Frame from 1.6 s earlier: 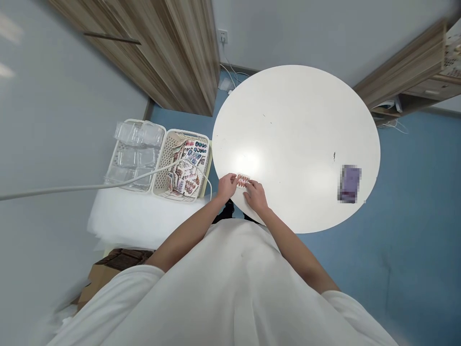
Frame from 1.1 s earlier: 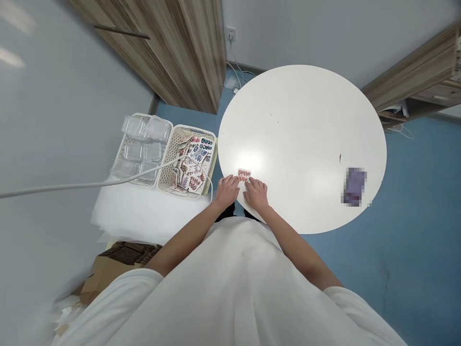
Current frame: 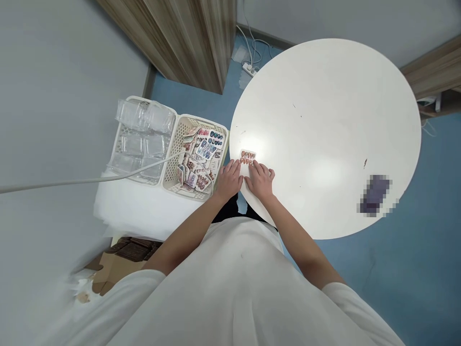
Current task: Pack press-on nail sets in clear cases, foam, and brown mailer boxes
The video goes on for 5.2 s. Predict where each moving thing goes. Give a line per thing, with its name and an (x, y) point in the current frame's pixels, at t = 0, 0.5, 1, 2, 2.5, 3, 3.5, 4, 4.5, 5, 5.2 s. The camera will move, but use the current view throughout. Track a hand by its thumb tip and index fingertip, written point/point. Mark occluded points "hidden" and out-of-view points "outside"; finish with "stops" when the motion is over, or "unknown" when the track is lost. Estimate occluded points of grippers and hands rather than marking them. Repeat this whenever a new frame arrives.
clear hinged plastic case: hidden hidden hidden hidden (139, 181) (143, 174) (134, 178) (169, 215) (260, 240) (323, 227) (333, 225)
left hand: (242, 177)/(243, 164) (242, 180)/(243, 165) (246, 196)/(241, 185) (180, 232)/(175, 219) (129, 197)/(133, 188) (101, 176)/(118, 168) (99, 183)/(114, 173) (152, 230)/(161, 211) (250, 244)/(254, 238) (317, 229)/(311, 226) (330, 224)/(323, 221)
right hand: (247, 177)/(249, 166) (249, 181)/(251, 168) (264, 203)/(259, 191) (200, 220)/(196, 211) (151, 187)/(148, 179) (137, 168)/(130, 160) (137, 174)/(130, 164) (187, 219)/(182, 207) (270, 245)/(277, 227) (333, 233)/(333, 218) (342, 219)/(339, 203)

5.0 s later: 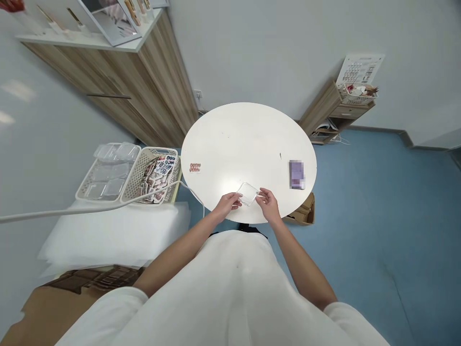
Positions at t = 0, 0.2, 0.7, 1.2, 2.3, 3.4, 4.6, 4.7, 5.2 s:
clear hinged plastic case: (248, 194) (256, 192) (256, 182) (252, 181) (250, 182) stops
left hand: (240, 195)/(243, 199) (251, 190)/(252, 194) (256, 190)/(254, 190) (247, 177)/(245, 178) (246, 177)/(248, 181) (246, 194)/(246, 177) (242, 190)/(241, 186) (242, 191)/(241, 187) (242, 194)/(241, 190)
right hand: (257, 197)/(259, 189) (260, 185)/(258, 177) (259, 174)/(256, 173) (260, 180)/(259, 177) (257, 182)/(257, 180) (254, 194)/(253, 179) (261, 168)/(256, 172) (262, 165)/(256, 172) (260, 165)/(254, 175)

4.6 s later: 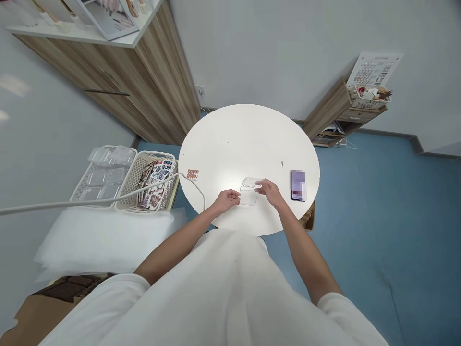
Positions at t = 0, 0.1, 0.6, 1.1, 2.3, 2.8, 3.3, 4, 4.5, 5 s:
card of reddish press-on nails: (192, 174) (192, 174) (192, 174) (192, 174) (192, 174) (192, 174) (192, 174) (194, 175) (198, 180) (230, 198)
left hand: (241, 202)/(240, 197) (240, 204)/(240, 198) (240, 207)/(240, 201) (240, 204)/(239, 198) (240, 205)/(242, 198) (234, 207)/(233, 200) (194, 190)/(191, 182) (195, 183)/(194, 172) (197, 188)/(197, 173) (227, 205)/(229, 190)
right hand: (262, 182)/(256, 185) (263, 178)/(256, 184) (261, 177)/(254, 186) (253, 207)/(255, 198) (254, 208)/(253, 198) (257, 209)/(258, 201) (215, 198)/(216, 189) (200, 184)/(204, 172) (203, 189)/(208, 177) (237, 206)/(239, 191)

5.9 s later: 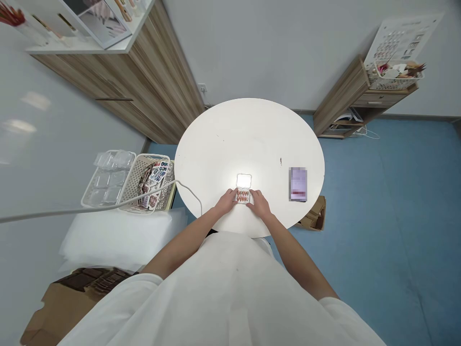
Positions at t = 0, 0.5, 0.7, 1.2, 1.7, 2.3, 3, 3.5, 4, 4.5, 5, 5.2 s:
card of reddish press-on nails: (243, 196) (242, 196) (243, 196) (239, 198) (235, 200) (225, 200) (211, 205) (209, 205) (214, 194) (227, 193) (217, 190) (208, 185)
clear hinged plastic case: (243, 190) (243, 191) (243, 192) (238, 193) (235, 195) (226, 195) (213, 200) (209, 205) (213, 194) (227, 193) (217, 190) (208, 185)
left hand: (236, 202)/(240, 190) (236, 202)/(238, 188) (237, 202)/(235, 190) (238, 199)/(232, 197) (229, 201)/(229, 198) (220, 201)/(221, 195) (205, 204)/(210, 203) (205, 205)/(211, 203) (205, 194)/(213, 195) (222, 199)/(225, 197) (215, 196)/(216, 195) (202, 192)/(202, 186)
right hand: (248, 204)/(249, 191) (249, 206)/(249, 190) (249, 206)/(252, 189) (246, 205)/(246, 194) (242, 208)/(244, 196) (236, 207)/(241, 197) (221, 199)/(226, 192) (221, 202)/(221, 197) (223, 201)/(229, 194) (233, 199)/(240, 193) (222, 194)/(229, 192) (213, 190)/(220, 187)

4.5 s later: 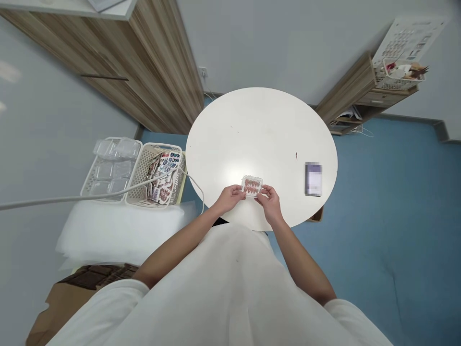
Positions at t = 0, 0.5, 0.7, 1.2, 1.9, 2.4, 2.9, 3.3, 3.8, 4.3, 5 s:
card of reddish press-on nails: (252, 187) (239, 184) (229, 178) (200, 169) (198, 164) stops
clear hinged plastic case: (252, 186) (239, 184) (229, 178) (200, 169) (198, 164) stops
left hand: (247, 193)/(247, 191) (236, 189)/(235, 189) (222, 186)/(219, 179) (200, 178)/(195, 171) (194, 170)/(194, 166) (196, 173)/(193, 166) (196, 183)/(189, 174) (192, 211)/(191, 205) (156, 249)/(153, 243) (149, 256)/(148, 249) (132, 229)/(135, 224)
right hand: (259, 194)/(263, 188) (244, 188)/(250, 186) (233, 183)/(239, 181) (206, 177)/(211, 170) (204, 172)/(209, 167) (203, 173)/(209, 165) (207, 184)/(214, 172) (203, 206)/(202, 198) (162, 244)/(161, 239) (162, 247)/(162, 238) (142, 233)/(137, 219)

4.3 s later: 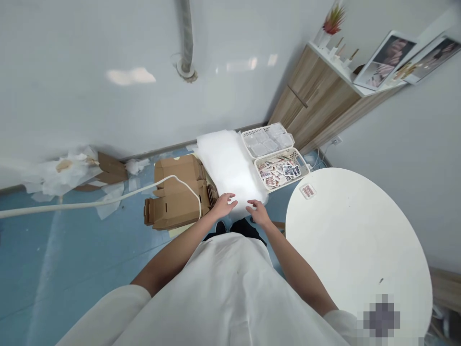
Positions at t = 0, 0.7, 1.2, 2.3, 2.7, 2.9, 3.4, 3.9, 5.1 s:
white foam sheet: (230, 173) (230, 173) (227, 167) (229, 168) (228, 165) (228, 169) (239, 182) (324, 219) (342, 243)
left hand: (237, 203)/(236, 198) (238, 177)/(237, 174) (233, 176)/(234, 179) (230, 176)/(228, 178) (221, 172)/(219, 174) (222, 172)/(221, 174) (238, 188)/(235, 185) unknown
right hand: (248, 208)/(248, 203) (238, 185)/(240, 174) (237, 190)/(231, 179) (240, 173)/(242, 175) (240, 171)/(246, 163) (232, 172)/(236, 164) (266, 184)/(257, 173) (360, 243)/(371, 226) (332, 266)/(341, 257)

